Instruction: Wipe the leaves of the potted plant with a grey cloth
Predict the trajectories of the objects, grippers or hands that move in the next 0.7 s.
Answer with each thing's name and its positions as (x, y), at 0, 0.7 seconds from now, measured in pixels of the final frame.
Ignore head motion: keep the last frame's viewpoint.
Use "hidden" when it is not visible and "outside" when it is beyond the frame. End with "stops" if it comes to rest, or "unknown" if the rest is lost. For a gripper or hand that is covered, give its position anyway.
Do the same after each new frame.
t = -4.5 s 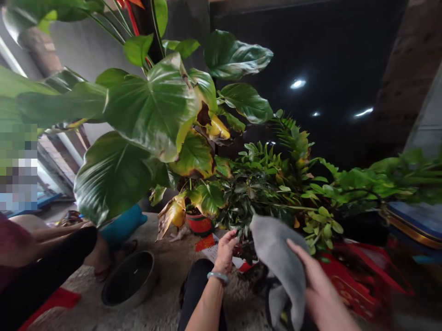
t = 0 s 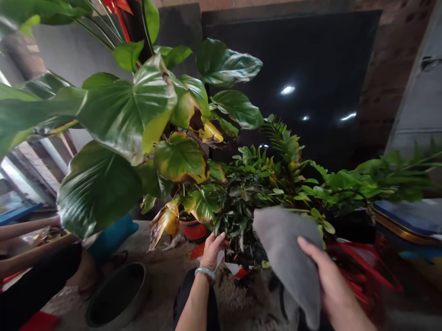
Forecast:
grey cloth: (286, 210) (299, 201)

